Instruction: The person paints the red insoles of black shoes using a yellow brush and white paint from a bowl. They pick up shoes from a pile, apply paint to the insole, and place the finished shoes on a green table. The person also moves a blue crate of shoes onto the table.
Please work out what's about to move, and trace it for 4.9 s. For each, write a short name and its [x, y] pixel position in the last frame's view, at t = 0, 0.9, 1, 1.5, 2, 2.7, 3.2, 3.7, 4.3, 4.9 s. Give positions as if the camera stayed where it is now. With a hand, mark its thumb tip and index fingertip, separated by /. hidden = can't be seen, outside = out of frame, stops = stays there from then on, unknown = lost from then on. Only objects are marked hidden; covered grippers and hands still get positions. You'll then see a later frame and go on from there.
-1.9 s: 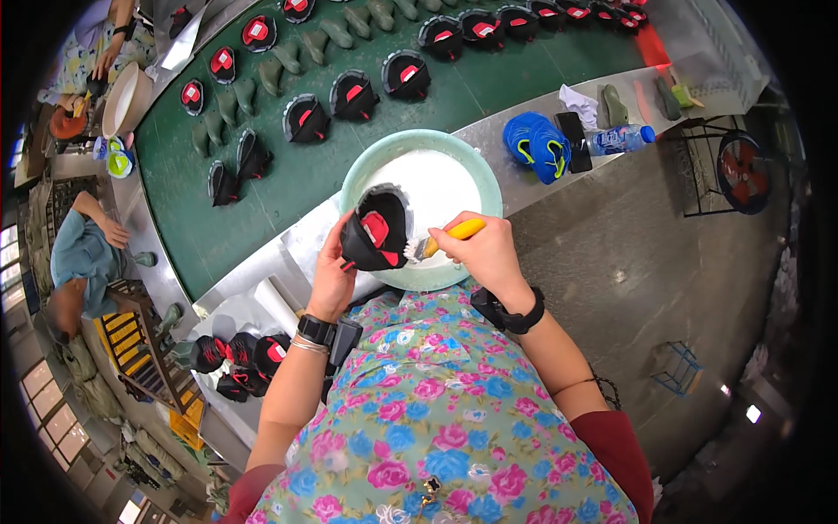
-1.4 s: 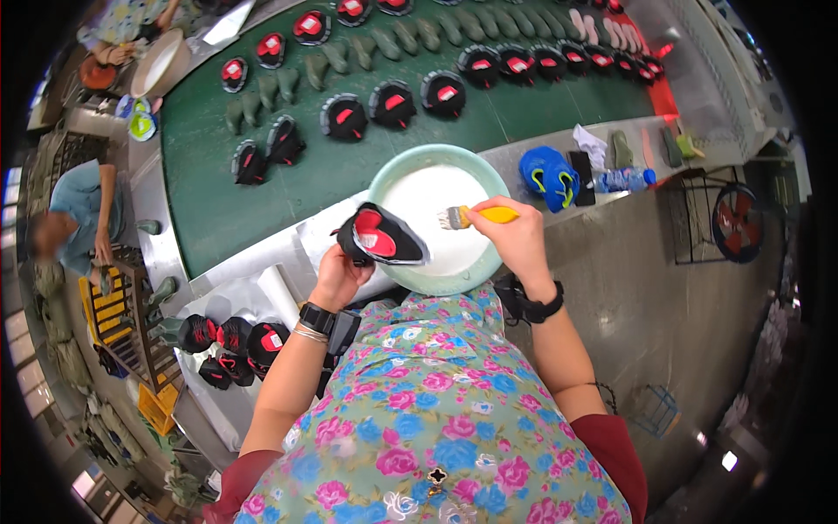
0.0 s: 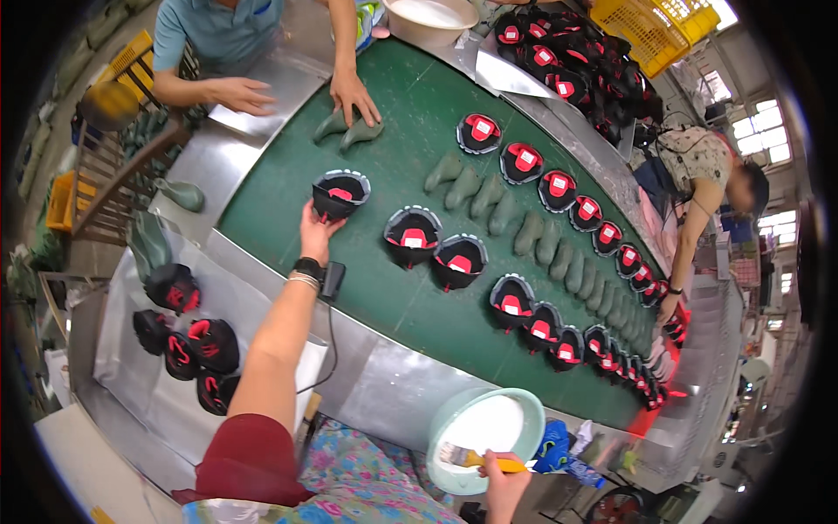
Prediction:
yellow-handled brush: [482, 460] [479, 417] [481, 417] [425, 423] [445, 429] [416, 469] [471, 500] [519, 483] [486, 445] [511, 480]
black shoe upper with red lining: [339, 194] [371, 195] stops
black shoe upper with red lining: [219, 390] [219, 390] [219, 390] [274, 373] [289, 303] [393, 405] [436, 460] [376, 494] [409, 505] [456, 474]
left hand: [328, 218]/[318, 197] [263, 286]/[251, 267] [195, 315]/[178, 303] [256, 390]/[254, 392] [276, 320]/[272, 317] [336, 431]/[350, 381] [410, 476]/[454, 459] [349, 491]/[393, 480] [386, 490]/[394, 466] [436, 462]/[449, 438]
right hand: [487, 456]/[487, 461] [472, 406]/[476, 407] [465, 398]/[469, 398] [399, 396]/[407, 392] [407, 416]/[416, 411] [389, 467]/[395, 452] [445, 500]/[454, 486] [548, 471]/[530, 469] [482, 445]/[486, 442] [505, 485]/[512, 476]

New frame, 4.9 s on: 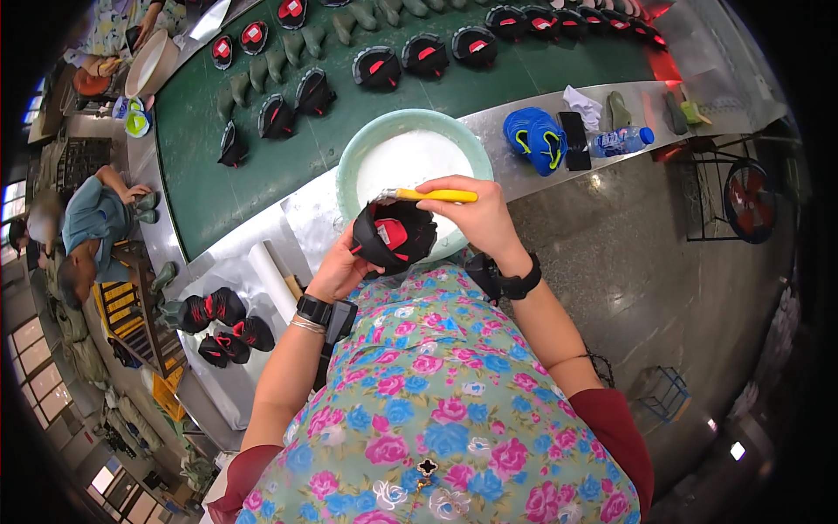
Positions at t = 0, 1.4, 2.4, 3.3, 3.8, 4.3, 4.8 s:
yellow-handled brush: [429, 195] [379, 181] [381, 170] [274, 220] [300, 237] [426, 179] [413, 193]
black shoe upper with red lining: [393, 236] [364, 231] [232, 160] stops
black shoe upper with red lining: [227, 307] [227, 307] [227, 307] [252, 250] [258, 237] [325, 294] [328, 251]
left hand: [372, 240]/[376, 211] [341, 218]/[368, 224] [245, 231]/[236, 232] [269, 255]/[259, 229] [275, 261]/[246, 213] [318, 297]/[324, 271] [312, 260]/[315, 239]
right hand: [425, 205]/[425, 190] [376, 185]/[383, 177] [378, 149]/[389, 163] [267, 254]/[258, 221] [294, 280]/[293, 247] [412, 168]/[429, 178] [407, 199]/[410, 189]

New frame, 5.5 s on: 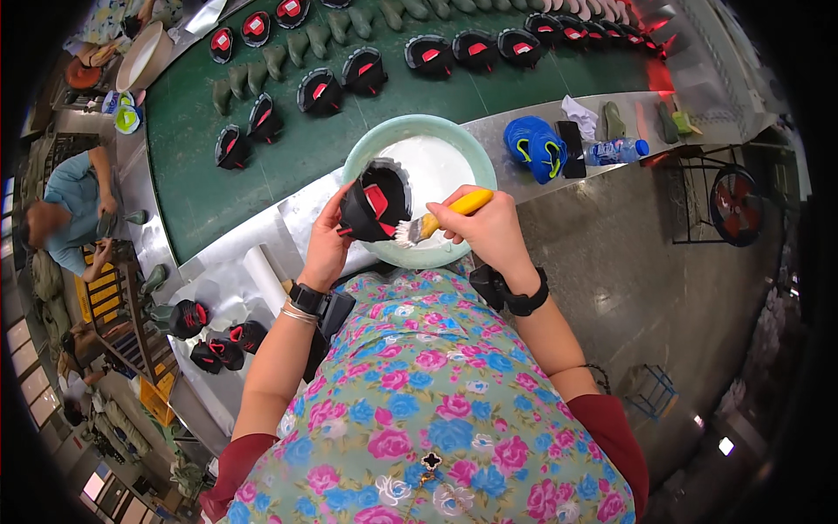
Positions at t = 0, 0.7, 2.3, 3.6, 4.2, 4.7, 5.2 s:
yellow-handled brush: [443, 216] [377, 186] [344, 210] [424, 198] [419, 200] [420, 202] [428, 204]
black shoe upper with red lining: [376, 203] [370, 233] [276, 115] [276, 115] hidden hidden hidden
black shoe upper with red lining: [187, 318] [187, 318] [195, 316] [311, 345] [319, 263] [353, 225] [352, 205]
left hand: [356, 216]/[354, 181] [342, 212]/[372, 220] [202, 314]/[205, 329] [330, 335]/[338, 309] [314, 278]/[310, 248] [342, 231]/[343, 201] [338, 213]/[344, 192]
right hand: [431, 208]/[441, 216] [372, 198]/[372, 183] [322, 196]/[339, 209] [406, 191]/[421, 195] [415, 205]/[417, 195] [413, 201]/[422, 199] [422, 201]/[431, 201]

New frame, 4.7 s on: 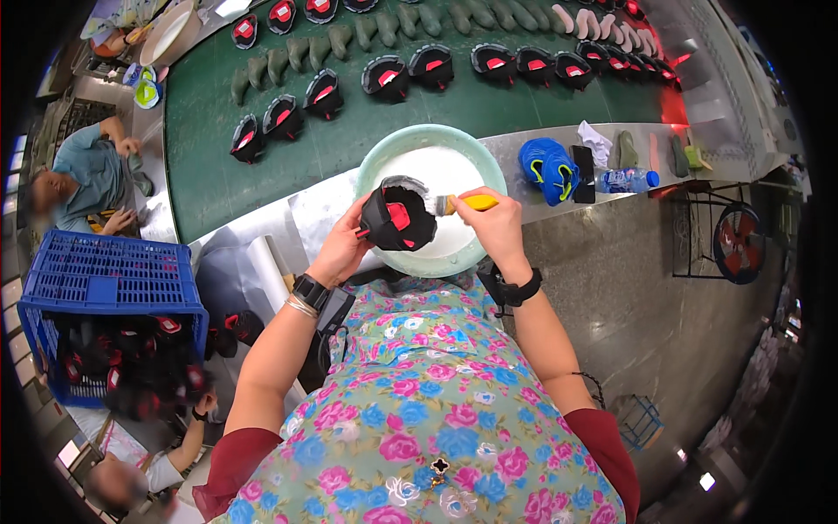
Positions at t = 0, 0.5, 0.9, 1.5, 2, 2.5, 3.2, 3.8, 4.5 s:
yellow-handled brush: [461, 204] [470, 207] [393, 207] [451, 184] [448, 204] [405, 149] [388, 181] [446, 223] [414, 192]
black shoe upper with red lining: [397, 216] [399, 196] [383, 244] [234, 187] [205, 147] stops
left hand: [376, 223]/[380, 193] [375, 205]/[382, 184] [364, 215]/[390, 218] [251, 208]/[239, 202] [226, 172]/[227, 170] [260, 260]/[259, 250] [271, 295]/[269, 288] [264, 301]/[257, 298] [262, 305]/[252, 294]
right hand: [455, 202]/[463, 201] [466, 203]/[473, 205] [390, 222]/[389, 205] [454, 176]/[458, 179] [450, 199]/[455, 200] [392, 112]/[397, 136] [366, 134]/[390, 161] [453, 181]/[447, 212] [399, 145]/[400, 172]

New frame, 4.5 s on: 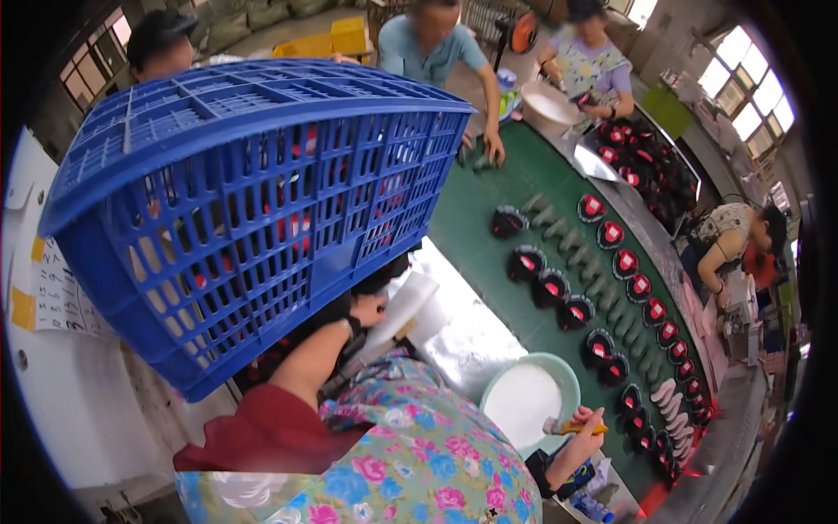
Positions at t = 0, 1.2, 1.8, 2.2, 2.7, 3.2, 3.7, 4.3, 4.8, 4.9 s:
yellow-handled brush: [574, 427] [558, 450] [568, 398] [504, 310] [496, 313] [502, 319] [483, 302] [494, 267] [466, 321] [459, 338]
black shoe upper with red lining: hidden [464, 231] [462, 236] [413, 213] hidden hidden hidden hidden hidden hidden
black shoe upper with red lining: hidden [478, 291] [478, 291] [478, 291] [480, 289] [486, 292] [486, 290] [492, 257] [457, 289] [455, 311]
black shoe upper with red lining: hidden [467, 202] [467, 202] [467, 202] [467, 202] [457, 243] [464, 228] [357, 211] hidden hidden
left hand: [379, 319]/[380, 302] [403, 265]/[403, 259] [447, 238]/[442, 216] [402, 199]/[407, 191] [437, 205]/[442, 191] [456, 223]/[458, 218] [474, 262]/[463, 244] [350, 206]/[345, 197] [422, 311]/[454, 272] [424, 326]/[464, 295]
right hand: [598, 406]/[580, 412] [584, 438]/[564, 442] [563, 381]/[556, 385] [493, 306]/[499, 309] [482, 304]/[482, 297] [483, 308]/[483, 305] [480, 313]/[483, 301] [482, 277]/[494, 262] [445, 324]/[456, 306] [442, 341]/[455, 328]

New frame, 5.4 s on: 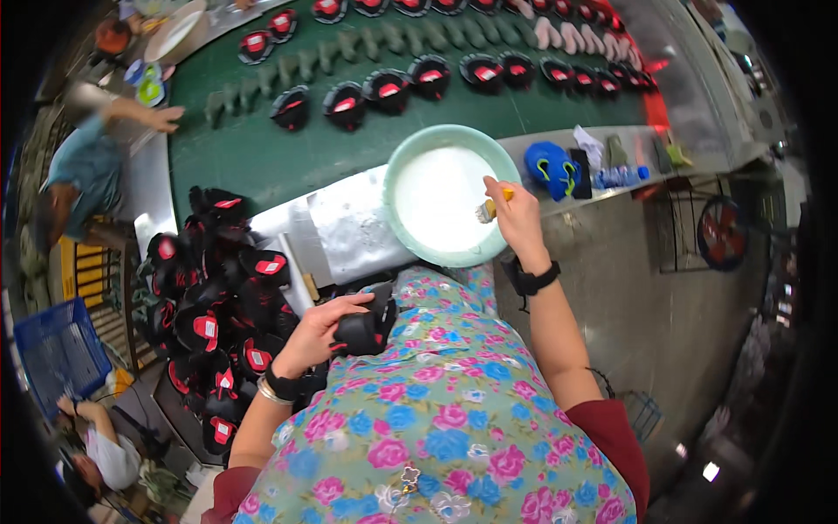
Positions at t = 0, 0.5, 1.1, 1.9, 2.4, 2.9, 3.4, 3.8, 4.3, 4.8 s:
yellow-handled brush: [494, 206] [472, 215] [491, 212] [430, 190] [450, 192] [449, 187] [351, 201] [375, 222] [461, 203] [459, 212]
black shoe upper with red lining: [365, 322] [388, 257] [427, 228] [388, 228] [308, 181] [278, 145] stops
black shoe upper with red lining: [223, 206] [223, 206] [223, 206] [223, 206] [223, 206] [245, 200] [323, 184] [343, 208] [369, 311] [390, 250]
left hand: [359, 329]/[370, 311] [367, 255]/[366, 233] [407, 227]/[408, 200] [365, 212]/[394, 217] [292, 197]/[291, 186] [239, 198]/[224, 203] [308, 181]/[318, 183] [333, 231]/[320, 170] [361, 318]/[372, 283] [371, 254]/[373, 229]
right hand: [486, 183]/[494, 198] [466, 218]/[470, 211] [485, 207]/[492, 210] [431, 201]/[429, 188] [448, 186]/[453, 190] [450, 174]/[454, 184] [347, 214]/[331, 193] [360, 248]/[354, 226] [454, 201]/[460, 202] [452, 219]/[454, 207]

